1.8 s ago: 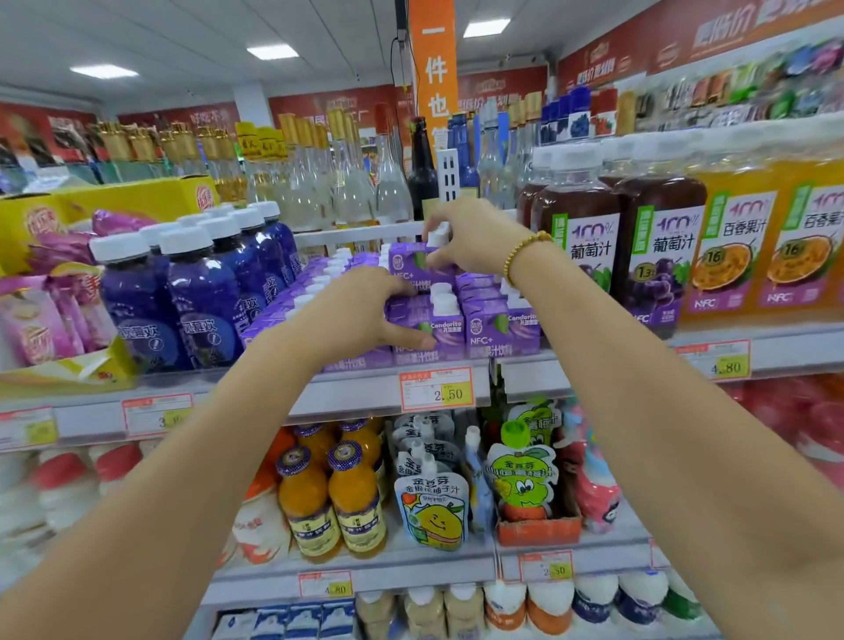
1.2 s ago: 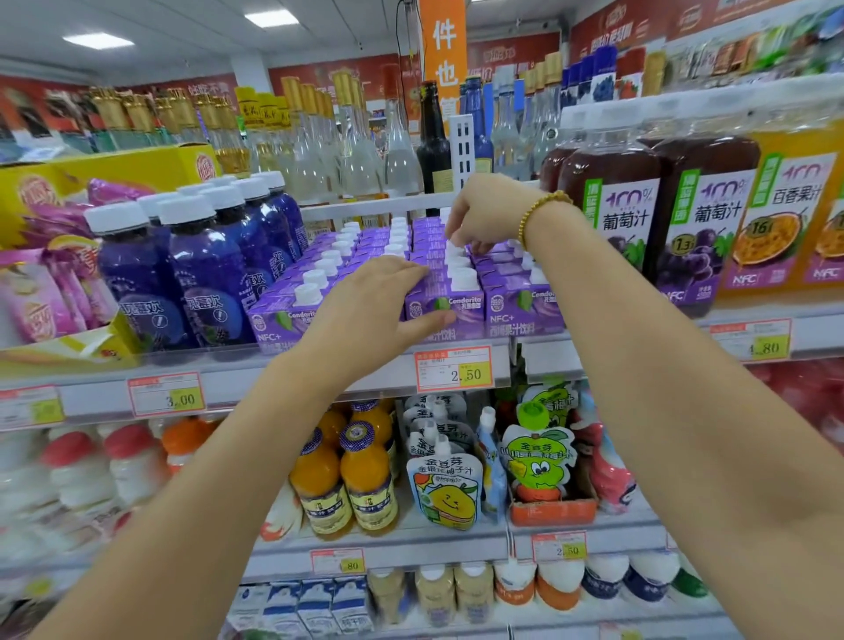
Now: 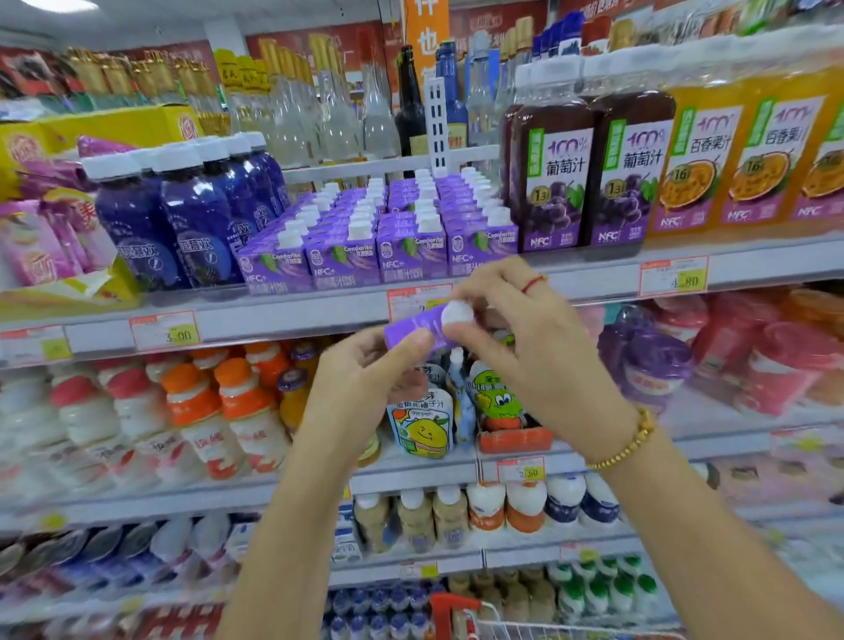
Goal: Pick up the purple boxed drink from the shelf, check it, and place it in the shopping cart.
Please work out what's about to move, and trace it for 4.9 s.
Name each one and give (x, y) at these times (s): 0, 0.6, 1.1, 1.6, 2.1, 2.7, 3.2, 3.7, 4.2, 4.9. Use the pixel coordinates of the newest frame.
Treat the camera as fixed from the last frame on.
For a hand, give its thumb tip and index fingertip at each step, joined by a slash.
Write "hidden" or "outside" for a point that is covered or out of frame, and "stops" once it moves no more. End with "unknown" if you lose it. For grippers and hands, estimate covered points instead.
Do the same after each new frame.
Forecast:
purple juice carton with white cap: (425, 329) (497, 475) (487, 468) (480, 454) (478, 364) (417, 149) (400, 202) (406, 203) hidden hidden
purple juice carton with white cap: hidden hidden hidden hidden hidden hidden hidden (406, 189) (390, 159) (400, 331)
left hand: (426, 337)/(429, 336) (463, 448)/(469, 484) (452, 431)/(480, 473) (476, 491)/(459, 441) (485, 356)/(456, 342) (398, 251)/(388, 229) (395, 256)/(387, 227) (397, 255)/(389, 228) (400, 250)/(392, 222) (393, 327)/(396, 326)
right hand: (444, 325)/(451, 301) (510, 479)/(502, 490) (511, 495)/(502, 449) (503, 478)/(505, 432) (492, 375)/(506, 322) (419, 150)/(423, 112) (400, 193)/(403, 185) (420, 187)/(439, 178) (402, 119)/(410, 124) (414, 342)/(412, 298)

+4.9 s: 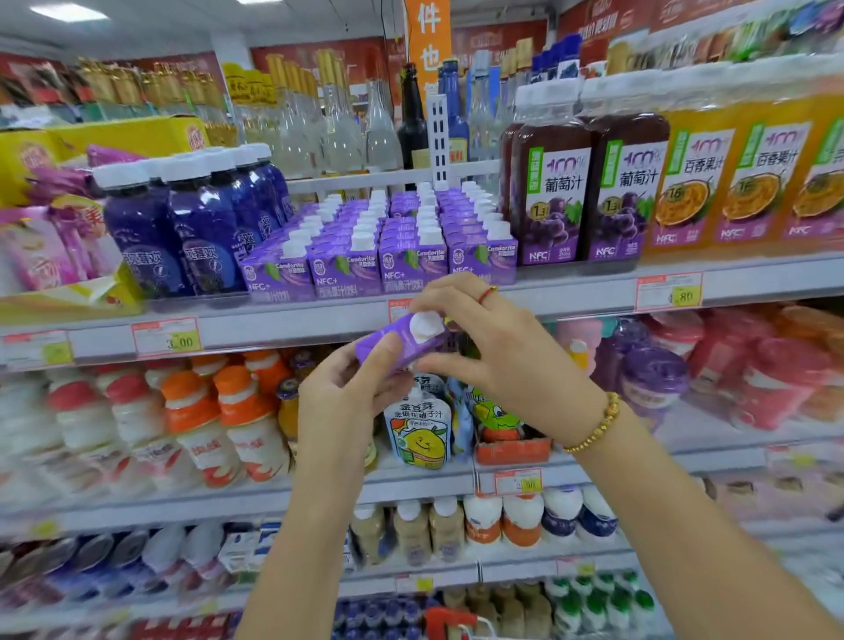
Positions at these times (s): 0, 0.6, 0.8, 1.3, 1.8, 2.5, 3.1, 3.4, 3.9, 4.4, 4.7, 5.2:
purple juice carton with white cap: (401, 340) (446, 414) (443, 406) (449, 388) (438, 341) (405, 163) (405, 200) (410, 211) hidden hidden hidden hidden
purple juice carton with white cap: hidden hidden hidden hidden hidden hidden hidden hidden (401, 191) (403, 170) (401, 236) (475, 359)
left hand: (394, 336)/(397, 335) (414, 422)/(425, 407) (409, 401)/(420, 403) (447, 430)/(432, 396) (442, 371)/(413, 344) (379, 274)/(360, 221) (374, 265)/(360, 214) (368, 271)/(361, 223) (371, 256)/(364, 204) (340, 193)/(327, 173) (417, 220)/(406, 221) (436, 368)/(453, 351)
right hand: (415, 351)/(414, 308) (471, 426)/(450, 399) (457, 424)/(451, 392) (498, 389)/(486, 345) (475, 383)/(461, 330) (411, 161)/(408, 128) (409, 196)/(409, 189) (415, 197)/(422, 197) (417, 179)/(437, 177) (422, 136)/(426, 142) (424, 215)/(432, 200) (483, 368)/(493, 351)

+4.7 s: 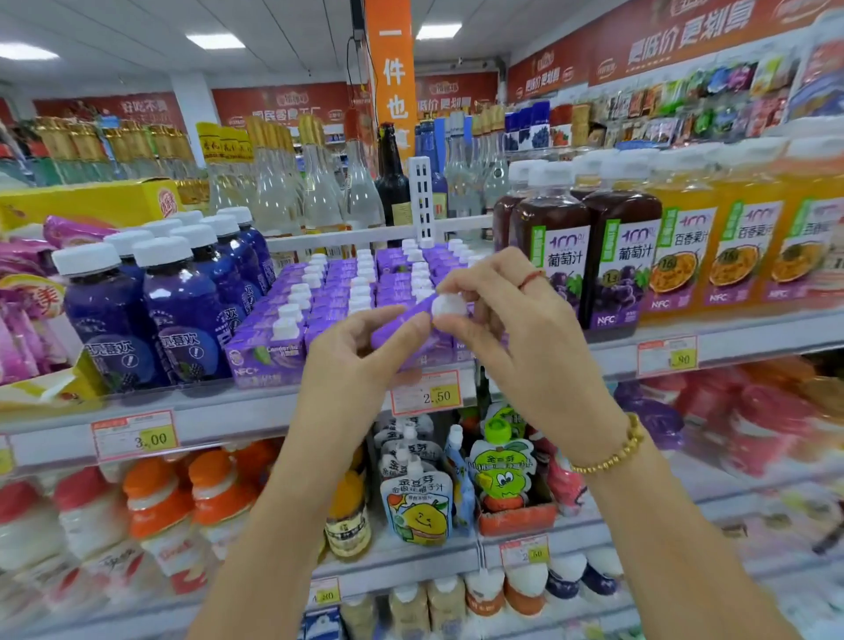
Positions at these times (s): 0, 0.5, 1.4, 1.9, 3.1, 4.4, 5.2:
purple juice carton with white cap: (414, 327) (496, 452) (467, 483) (445, 414) (394, 265) hidden hidden
purple juice carton with white cap: hidden hidden hidden hidden hidden (382, 234) (404, 399)
left hand: (436, 317)/(414, 306) (458, 471)/(471, 444) (470, 512)/(453, 468) (434, 398)/(446, 401) (390, 326)/(372, 294) (359, 292)/(348, 271) (365, 404)/(393, 414)
right hand: (440, 308)/(445, 288) (504, 461)/(509, 436) (515, 473)/(500, 445) (468, 440)/(450, 402) (398, 259)/(404, 254) (391, 200)/(406, 195) (423, 416)/(432, 379)

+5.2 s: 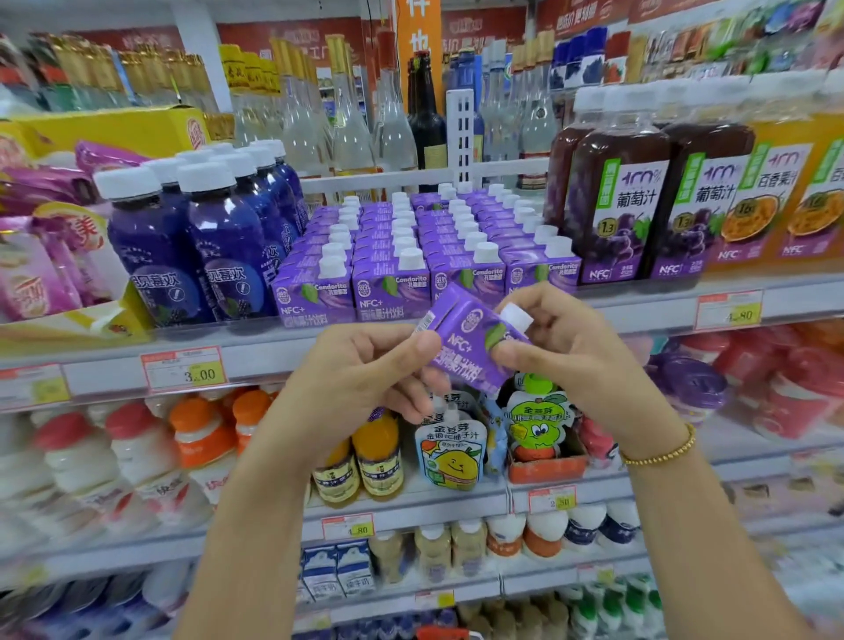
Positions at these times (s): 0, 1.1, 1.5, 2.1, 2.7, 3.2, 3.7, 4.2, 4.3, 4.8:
purple juice carton with white cap: (470, 339) (453, 352) (428, 298) (440, 157) (433, 202) hidden hidden hidden hidden hidden
purple juice carton with white cap: hidden hidden hidden hidden hidden (432, 196) (427, 154) (437, 283) (443, 301) (439, 354)
left hand: (435, 340)/(457, 354) (451, 390)/(432, 331) (414, 256)/(427, 296) (416, 279)/(405, 237) (421, 280)/(406, 246) (422, 282)/(408, 242) (396, 217)/(380, 196) (434, 276)/(410, 261) (444, 300)/(430, 271) (400, 356)/(417, 342)
right hand: (488, 357)/(495, 321) (492, 370)/(488, 317) (459, 319)/(436, 274) (452, 156)/(447, 126) (455, 188)/(447, 196) (442, 186)/(469, 185) (441, 111)/(447, 119) (448, 300)/(442, 250) (455, 321)/(447, 272) (457, 363)/(432, 347)

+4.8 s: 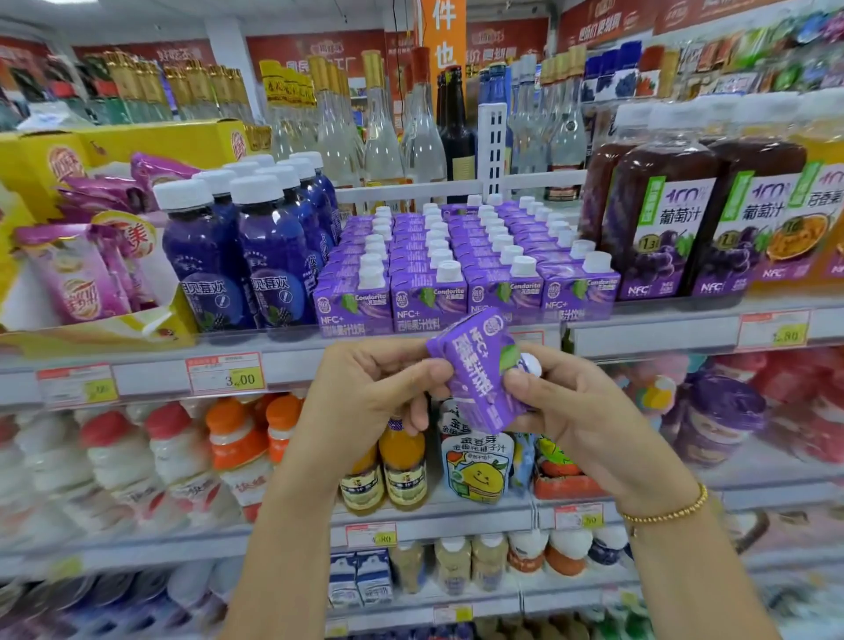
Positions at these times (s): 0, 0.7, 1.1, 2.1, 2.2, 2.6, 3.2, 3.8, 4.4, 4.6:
purple juice carton with white cap: (483, 368) (467, 359) (456, 355) (472, 190) (470, 175) (461, 167) (464, 210) hidden hidden hidden
purple juice carton with white cap: hidden hidden hidden hidden hidden hidden hidden (461, 204) (447, 172) (431, 235)
left hand: (446, 369)/(461, 355) (445, 363)/(456, 369) (455, 388)/(436, 330) (434, 206)/(438, 233) (459, 258)/(436, 236) (461, 282)/(439, 244) (458, 279)/(440, 243) (457, 277)/(444, 237) (402, 196)/(385, 192) (444, 205)/(433, 227)
right hand: (504, 378)/(472, 360) (499, 365)/(486, 319) (486, 383)/(493, 326) (478, 195)/(489, 172) (473, 162)/(487, 163) (459, 161)/(476, 159) (471, 203)/(470, 199) (465, 188)/(491, 182) (459, 137)/(469, 140) (464, 194)/(467, 193)

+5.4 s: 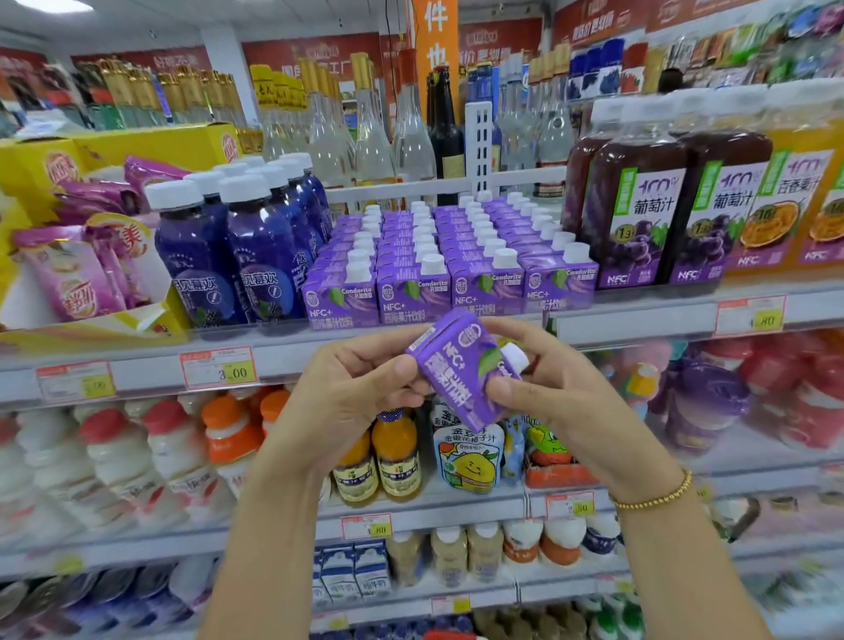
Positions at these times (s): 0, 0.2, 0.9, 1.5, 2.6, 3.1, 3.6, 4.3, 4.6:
purple juice carton with white cap: (464, 367) (459, 364) (446, 372) (461, 311) (443, 186) (451, 204) hidden hidden hidden
purple juice carton with white cap: hidden hidden hidden hidden hidden hidden (492, 197) (449, 146) (437, 259)
left hand: (430, 364)/(446, 323) (420, 351)/(442, 348) (447, 395)/(435, 360) (458, 284)/(449, 281) (439, 281)/(421, 240) (440, 277)/(425, 243) (441, 277)/(426, 250) (391, 226)/(396, 222) (406, 235)/(456, 284)
right hand: (477, 386)/(468, 331) (465, 378)/(452, 364) (492, 362)/(480, 325) (476, 343)/(488, 280) (446, 183)/(444, 164) (475, 176)/(481, 173) (484, 169)/(480, 165) (456, 111)/(457, 106) (463, 238)/(457, 209)

